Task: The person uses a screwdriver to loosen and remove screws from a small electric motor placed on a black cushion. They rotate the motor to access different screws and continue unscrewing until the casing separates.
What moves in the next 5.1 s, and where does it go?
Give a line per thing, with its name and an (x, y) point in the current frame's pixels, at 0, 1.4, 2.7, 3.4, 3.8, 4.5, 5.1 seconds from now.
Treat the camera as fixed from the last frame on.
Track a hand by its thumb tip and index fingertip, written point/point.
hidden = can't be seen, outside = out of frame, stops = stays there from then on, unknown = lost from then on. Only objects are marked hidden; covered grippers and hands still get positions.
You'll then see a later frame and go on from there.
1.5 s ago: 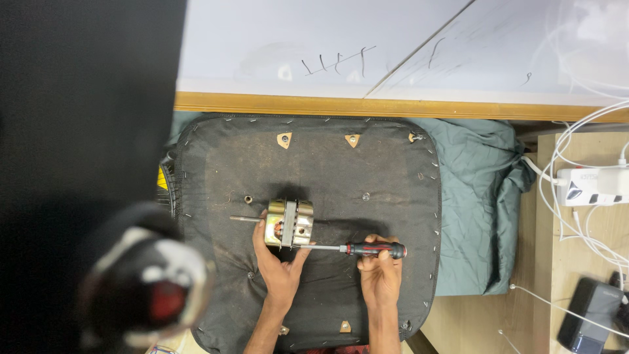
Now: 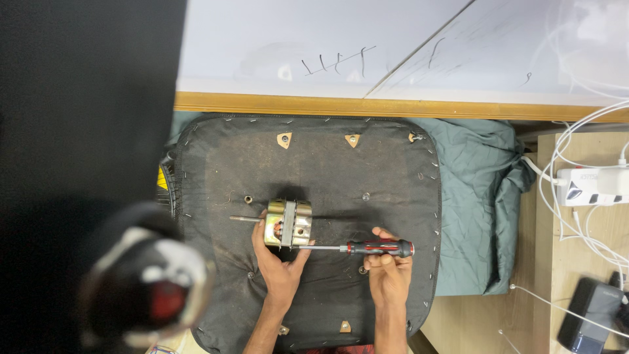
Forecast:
red and black screwdriver: (364, 248) (366, 251) (369, 253) (381, 250) (417, 245) (412, 227) (414, 228)
small dark screw: hidden hidden hidden (313, 245) (365, 204) (370, 199) (369, 197)
left hand: (312, 243)/(262, 221) (312, 245)/(262, 221) (313, 243)/(263, 221) (310, 245)/(262, 223) (308, 245)/(256, 224) (368, 236)/(356, 207) (370, 224)/(361, 196)
right hand: (384, 252)/(382, 237) (373, 254)/(382, 237) (370, 258)/(383, 236) (397, 253)/(400, 239) (416, 250)/(440, 245) (406, 229)/(435, 224) (408, 230)/(436, 224)

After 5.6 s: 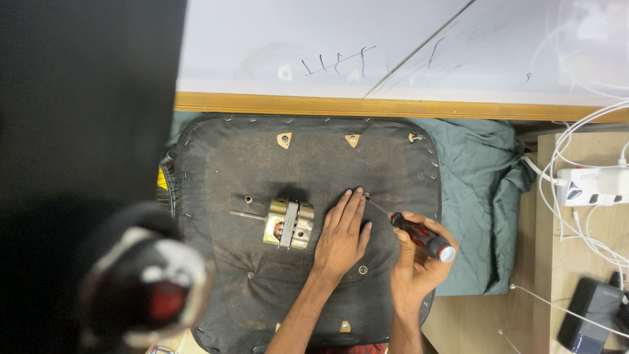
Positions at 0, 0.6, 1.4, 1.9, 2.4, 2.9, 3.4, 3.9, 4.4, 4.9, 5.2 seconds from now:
red and black screwdriver: (408, 227) (408, 208) (409, 205) (409, 211) (406, 215) (409, 218) stops
right hand: (400, 229)/(429, 222) (392, 212)/(423, 196) (397, 212)/(428, 193) (392, 214)/(421, 200) (389, 214)/(412, 199) (391, 216)/(425, 200) (392, 224)/(423, 205) (392, 218)/(412, 201) (395, 213)/(424, 203) (394, 222)/(422, 206) (392, 218)/(419, 205)

